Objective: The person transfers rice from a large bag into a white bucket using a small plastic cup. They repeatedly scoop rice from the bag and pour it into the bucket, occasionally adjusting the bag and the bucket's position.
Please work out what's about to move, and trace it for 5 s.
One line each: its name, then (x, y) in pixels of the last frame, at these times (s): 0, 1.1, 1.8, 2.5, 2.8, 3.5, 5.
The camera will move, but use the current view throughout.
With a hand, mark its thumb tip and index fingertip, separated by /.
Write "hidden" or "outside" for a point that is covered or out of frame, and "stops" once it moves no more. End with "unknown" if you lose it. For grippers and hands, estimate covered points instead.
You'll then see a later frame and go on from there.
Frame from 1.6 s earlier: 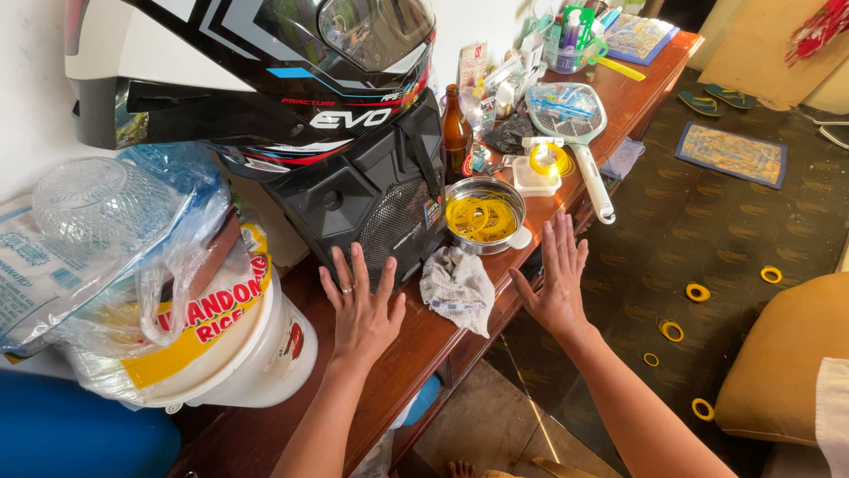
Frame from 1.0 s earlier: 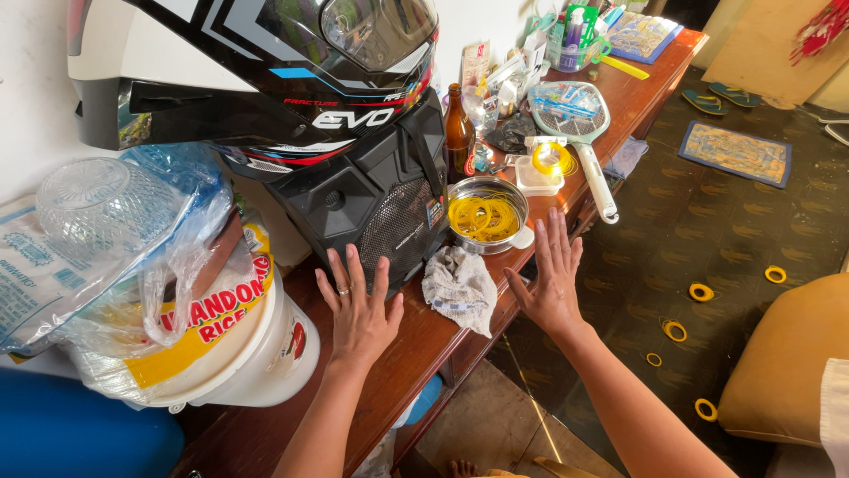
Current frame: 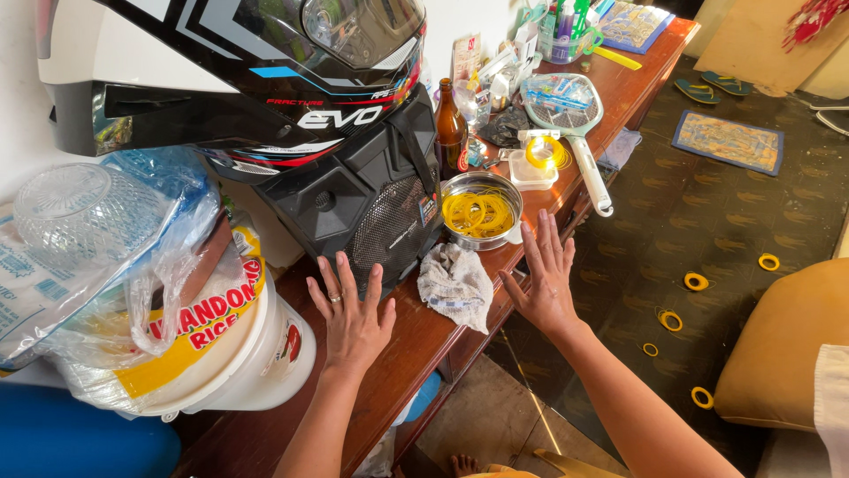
crumpled white cleaning rag: (455, 284) (455, 284) (399, 334) (459, 300) (389, 363) (445, 302) (583, 267)
steel bowl of yellow rubber bands: (479, 210) (479, 210) (479, 210) (479, 210) (479, 210) (479, 210) (519, 250)
left hand: (392, 298)/(377, 266) (334, 326)/(330, 301) (283, 446)/(287, 428) (319, 440)/(325, 424) (352, 400)/(356, 387) (463, 248)/(435, 256) (476, 273)/(481, 264)
right hand: (501, 274)/(525, 224) (471, 290)/(468, 255) (402, 357)/(397, 336) (434, 311)/(438, 283) (374, 399)/(365, 369) (445, 333)/(439, 308) (557, 241)/(556, 222)

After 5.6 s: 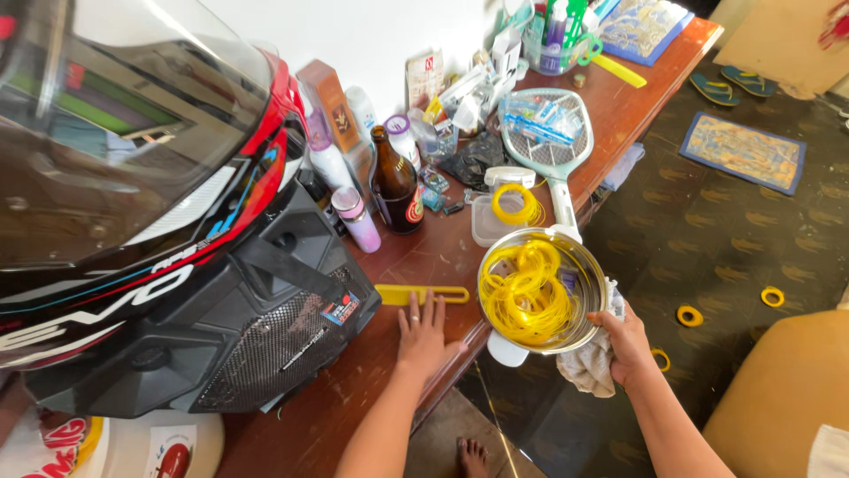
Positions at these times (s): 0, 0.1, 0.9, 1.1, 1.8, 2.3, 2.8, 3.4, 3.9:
crumpled white cleaning rag: (590, 356) (584, 351) (509, 349) (491, 344) (517, 306) (527, 212) outside outside (462, 80)
steel bowl of yellow rubber bands: (540, 291) (532, 290) (456, 309) (438, 306) stops
yellow comb with loop handle: (421, 295) (431, 309) (410, 284) (410, 283) (462, 245) (494, 93) outside outside outside
left hand: (463, 348)/(436, 299) (465, 354)/(446, 316) (420, 300)/(417, 298) (418, 300)/(413, 296) (454, 238)/(445, 236) (480, 63)/(474, 40) outside (456, 73)/(422, 33) (484, 120)/(429, 64)
right hand: (592, 316)/(593, 297) (584, 310)/(587, 290) (502, 318)/(503, 302) (483, 318)/(485, 302) (518, 270)/(514, 269) (523, 164)/(510, 158) outside outside (484, 7)/(463, 10)

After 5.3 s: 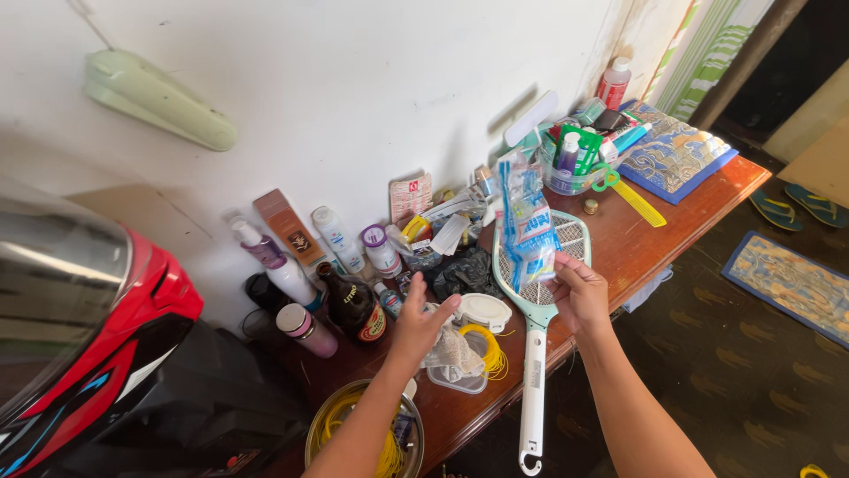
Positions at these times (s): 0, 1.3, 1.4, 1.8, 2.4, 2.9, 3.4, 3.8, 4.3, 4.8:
small blue printed plastic packet: (527, 223) outside outside outside outside outside outside outside outside outside
left hand: (456, 299)/(417, 273) outside outside outside outside outside outside outside outside outside
right hand: (560, 269)/(555, 259) outside outside outside outside outside outside outside outside outside

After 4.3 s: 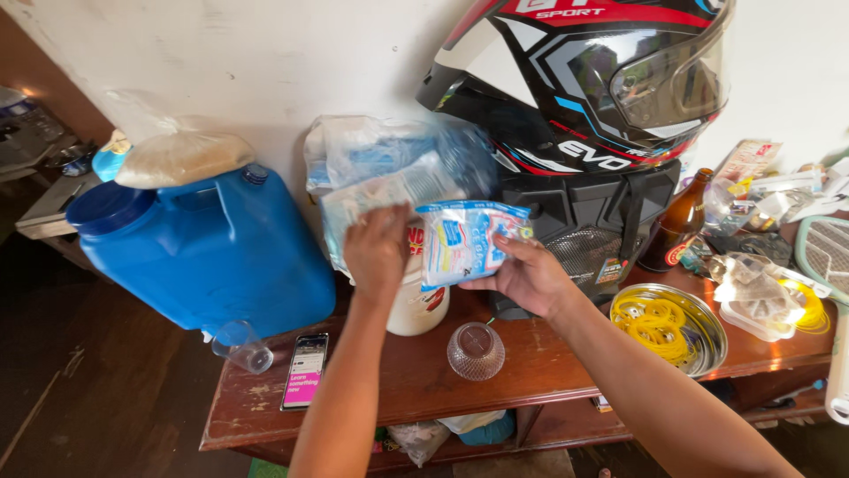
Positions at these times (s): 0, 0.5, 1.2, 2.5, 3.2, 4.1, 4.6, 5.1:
small blue printed plastic packet: (470, 243) (449, 277) (466, 289) hidden hidden hidden hidden hidden
large blue-and-white pack of plastic bags: (391, 206) (428, 297) (464, 261) (333, 128) (348, 117) (390, 133) (398, 151) (398, 151)
translucent plastic carrier bag: (365, 153) (386, 163) (384, 168) (341, 150) (344, 140) (360, 137) (375, 156) (360, 150)
left hand: (399, 223)/(403, 210) (375, 259)/(369, 228) (395, 228)/(391, 225) (255, 76)/(265, 44) (270, 102)/(243, 35) (338, 138)/(315, 71) (383, 186)/(375, 159) (383, 160)/(375, 132)
right hand: (495, 235)/(475, 226) (471, 258)/(462, 239) (495, 278)/(494, 249) (387, 130)/(371, 94) (403, 156)/(382, 135) (375, 178)/(367, 156) (446, 185)/(438, 181) (428, 154)/(430, 137)

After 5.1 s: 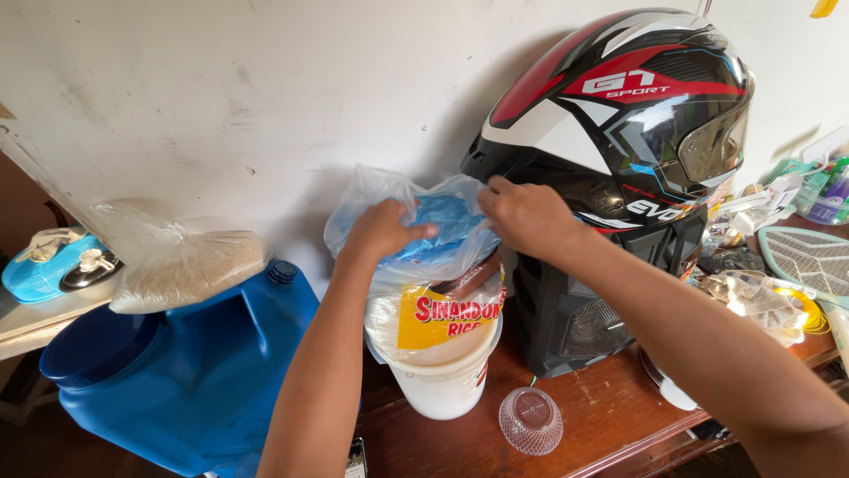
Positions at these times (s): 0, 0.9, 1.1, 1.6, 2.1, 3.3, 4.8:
left hand: (436, 234)/(411, 206) (437, 143)/(440, 130) (417, 176)/(411, 168) (453, 176)/(445, 142) (368, 175)/(375, 179) (405, 187)/(406, 183) (403, 162)/(417, 204)
right hand: (494, 225)/(494, 208) (431, 173)/(444, 123) (407, 186)/(403, 163) (411, 187)/(415, 197) (433, 163)/(418, 135) (399, 182)/(406, 177) (428, 189)/(418, 180)

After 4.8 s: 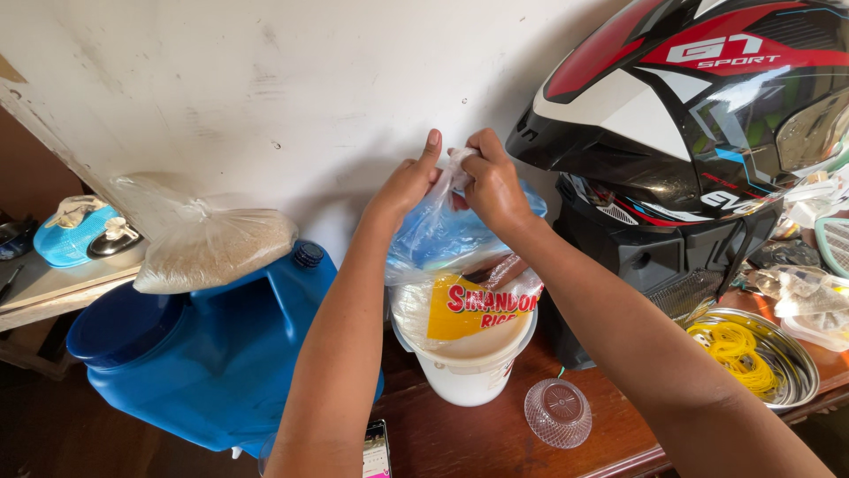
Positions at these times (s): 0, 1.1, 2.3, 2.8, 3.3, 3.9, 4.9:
clear ribbed plastic bowl: (557, 413) (557, 413) (557, 413) (557, 413) (557, 413) (615, 406) (744, 393)
Sinandomeng rice bag with yellow label: (471, 305) (471, 305) (488, 298) (481, 300) (485, 302) (515, 301) (515, 301)
left hand: (443, 140)/(454, 187) (472, 286)/(441, 185) (480, 315)/(484, 278) (490, 317)/(480, 280) (519, 308)/(520, 297) (591, 416)/(599, 412) (520, 266)/(515, 241)
right hand: (467, 171)/(457, 161) (513, 269)/(486, 202) (522, 295)/(525, 275) (524, 291)/(522, 280) (542, 313)/(541, 284) (602, 442)/(582, 414) (601, 368)/(591, 334)

